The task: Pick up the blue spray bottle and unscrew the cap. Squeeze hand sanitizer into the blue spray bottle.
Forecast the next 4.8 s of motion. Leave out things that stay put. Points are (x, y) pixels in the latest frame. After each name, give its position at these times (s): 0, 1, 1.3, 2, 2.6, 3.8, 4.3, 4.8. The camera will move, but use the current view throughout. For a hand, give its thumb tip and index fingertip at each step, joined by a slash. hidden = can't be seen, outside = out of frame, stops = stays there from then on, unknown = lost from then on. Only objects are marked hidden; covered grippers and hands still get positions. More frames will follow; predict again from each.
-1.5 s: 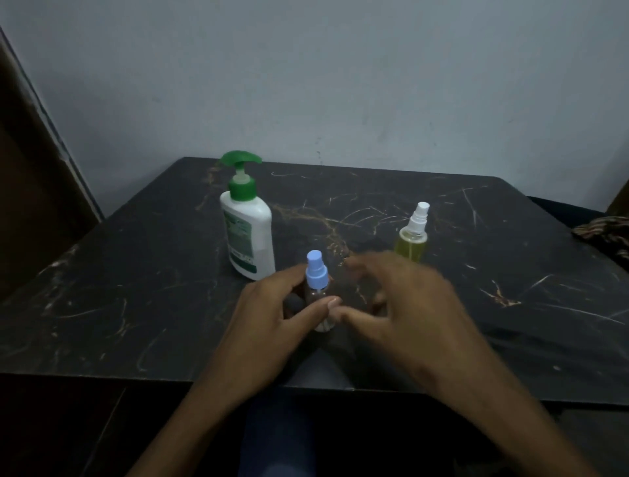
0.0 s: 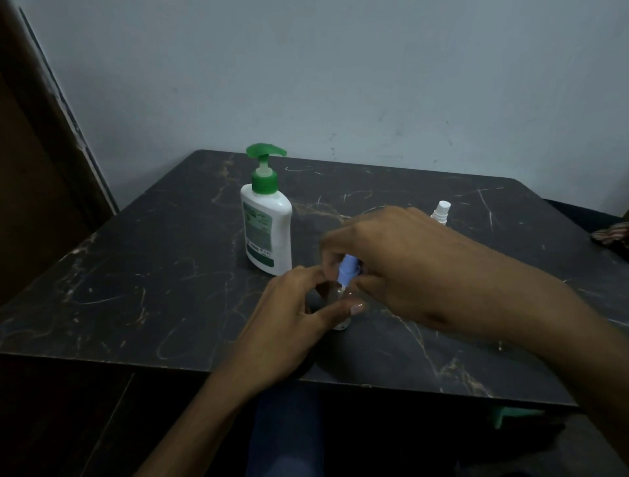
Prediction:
small clear plastic bottle: (338, 308) (342, 299) (343, 298) (343, 297) (345, 298) (319, 200) (303, 193) (304, 191)
blue spray cap with dip tube: (348, 269) (440, 147) (405, 239) (408, 257) (410, 268) stops
left hand: (359, 299)/(360, 289) (358, 299)/(351, 299) (359, 296)/(347, 298) (359, 296)/(346, 297) (359, 300)/(365, 278) (274, 116)/(278, 121) (272, 124)/(267, 128) (275, 131)/(272, 136)
right hand: (343, 282)/(338, 279) (399, 181)/(400, 164) (382, 241)/(393, 226) (397, 272)/(397, 263) (359, 332)/(359, 289) (311, 214)/(319, 189) (302, 208)/(308, 179) (307, 225)/(315, 186)

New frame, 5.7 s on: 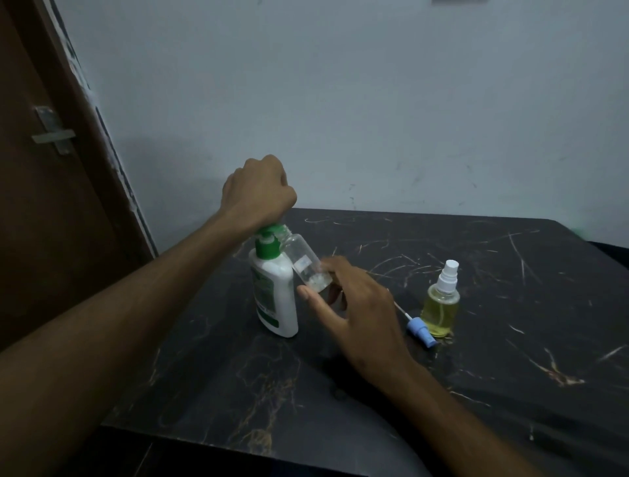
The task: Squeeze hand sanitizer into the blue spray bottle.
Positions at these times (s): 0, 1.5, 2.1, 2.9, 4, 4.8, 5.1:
left hand: (282, 195)/(283, 197) (282, 194)/(287, 190) (282, 193)/(288, 191) (281, 193)/(289, 191) (281, 189)/(285, 189) stops

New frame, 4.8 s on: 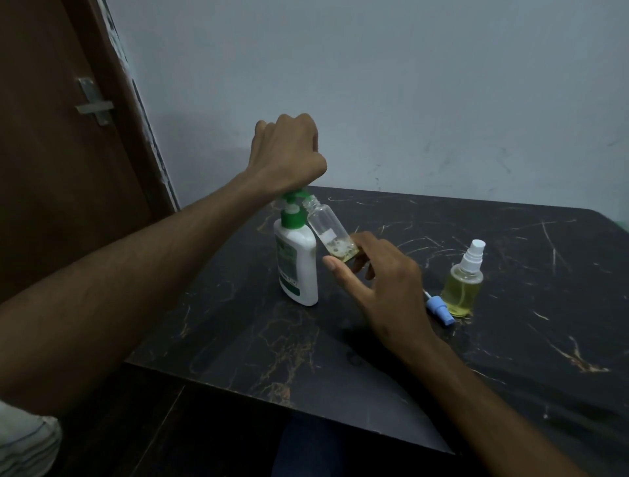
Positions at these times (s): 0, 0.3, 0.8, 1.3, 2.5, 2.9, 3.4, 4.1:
right hand: (332, 257)/(345, 250) (334, 254)/(345, 248) (344, 250)/(351, 246) (337, 253)/(346, 245) (334, 256)/(343, 231) (333, 256)/(341, 239) stops

